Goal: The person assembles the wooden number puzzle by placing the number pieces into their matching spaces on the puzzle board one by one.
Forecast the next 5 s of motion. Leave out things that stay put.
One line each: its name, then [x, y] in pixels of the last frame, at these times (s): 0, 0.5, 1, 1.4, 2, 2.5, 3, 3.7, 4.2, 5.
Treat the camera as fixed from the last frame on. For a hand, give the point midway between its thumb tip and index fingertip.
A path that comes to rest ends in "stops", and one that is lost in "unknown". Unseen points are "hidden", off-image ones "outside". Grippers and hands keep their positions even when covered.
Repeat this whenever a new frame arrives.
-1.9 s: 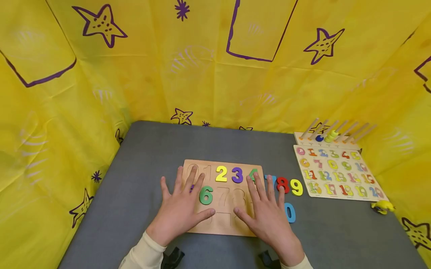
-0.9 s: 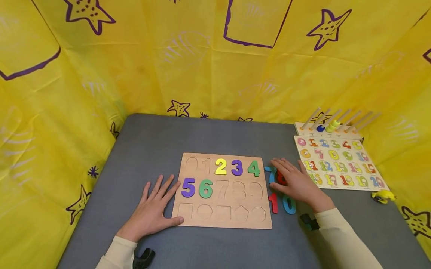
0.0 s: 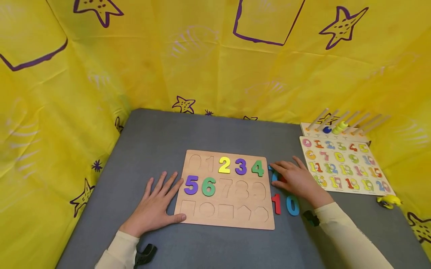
blue number 7 piece: [274, 173] [246, 180] [225, 188] stops
red number 8 piece: [287, 178] [287, 178] [287, 178] [287, 178] [287, 178] [287, 177] [280, 175] [243, 190] stops
right hand: [271, 176] [242, 182] [218, 190] [219, 191] [233, 183] [282, 178] [275, 178] [237, 193] [237, 193] [285, 181]

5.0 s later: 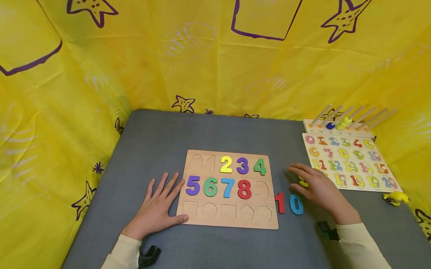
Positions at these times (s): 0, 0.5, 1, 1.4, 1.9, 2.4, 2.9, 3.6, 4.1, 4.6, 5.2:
yellow number 9 piece: [304, 180] [305, 179] [297, 179] [267, 189] [261, 190] stops
red number 1 piece: [280, 203] [280, 203] [280, 203] [280, 203] [280, 203] [280, 203] [280, 203] [280, 203] [267, 184] [221, 171] [213, 165]
right hand: [288, 180] [299, 182] [293, 182] [262, 192] [257, 194] [257, 195] [268, 194] [277, 207] [264, 189] [217, 173] [208, 168]

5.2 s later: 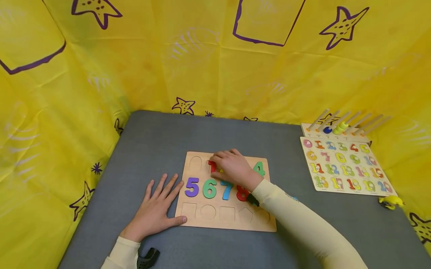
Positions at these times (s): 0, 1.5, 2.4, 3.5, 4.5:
blue number 0 piece: [295, 199] [295, 199] [294, 205] [209, 165] [193, 165]
right hand: [208, 169] [242, 165] [288, 208] [201, 165] [187, 166]

